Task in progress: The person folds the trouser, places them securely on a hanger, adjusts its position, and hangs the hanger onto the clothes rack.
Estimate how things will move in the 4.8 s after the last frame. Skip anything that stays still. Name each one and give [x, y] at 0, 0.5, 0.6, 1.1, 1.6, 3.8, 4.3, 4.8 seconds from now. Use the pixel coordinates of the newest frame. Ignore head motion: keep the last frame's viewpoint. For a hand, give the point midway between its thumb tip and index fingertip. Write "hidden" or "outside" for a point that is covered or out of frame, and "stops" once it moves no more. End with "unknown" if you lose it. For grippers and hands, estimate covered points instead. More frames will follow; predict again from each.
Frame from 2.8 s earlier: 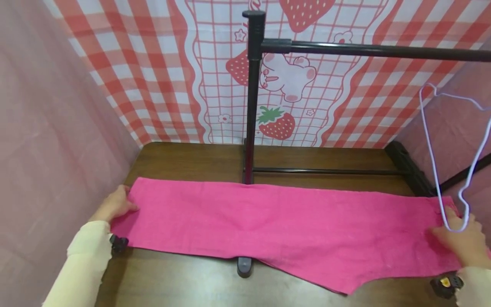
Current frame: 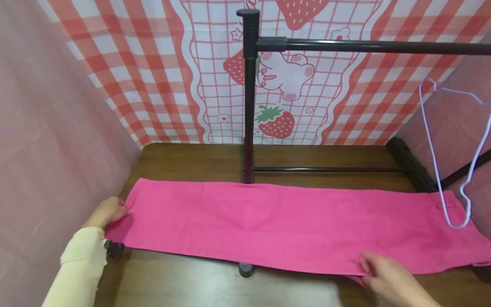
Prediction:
right hand: [362, 275] [367, 291] [364, 294] [336, 265] [273, 267] [391, 221] [366, 220] [360, 218]

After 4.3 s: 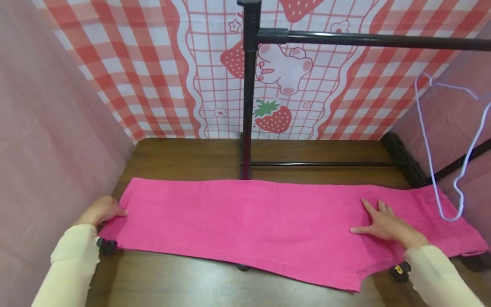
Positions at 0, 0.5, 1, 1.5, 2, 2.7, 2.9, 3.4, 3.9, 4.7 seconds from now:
pink trousers: [302, 231] [303, 231] [303, 230] [303, 231] [304, 231] [308, 231] [308, 232] [311, 232] [313, 233] [322, 234]
right hand: [361, 214] [356, 212] [355, 210] [354, 210] [354, 210] [356, 211] [356, 211] [356, 213] [351, 217] [351, 216]

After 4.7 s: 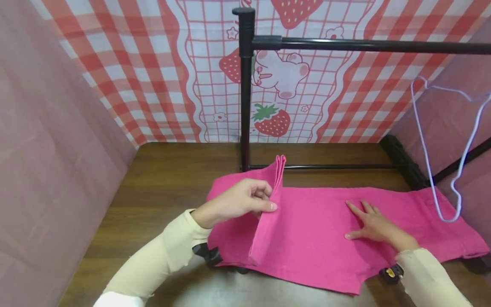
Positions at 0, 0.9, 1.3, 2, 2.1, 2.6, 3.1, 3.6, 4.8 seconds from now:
left hand: [278, 204] [297, 214] [296, 200] [309, 199] [306, 204] [302, 213] [300, 219] [300, 228] [285, 231]
right hand: [350, 218] [350, 219] [350, 219] [349, 218] [349, 218] [350, 218] [350, 218] [345, 217] [302, 218]

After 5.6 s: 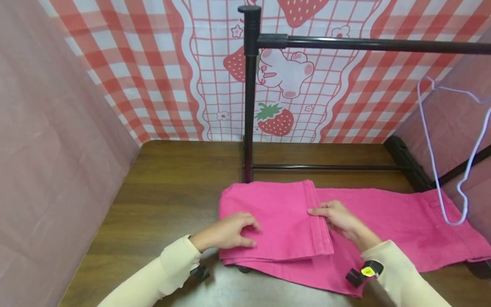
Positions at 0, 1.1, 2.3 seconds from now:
left hand: [263, 237] [267, 240] [218, 220]
right hand: [312, 213] [310, 200] [321, 199]

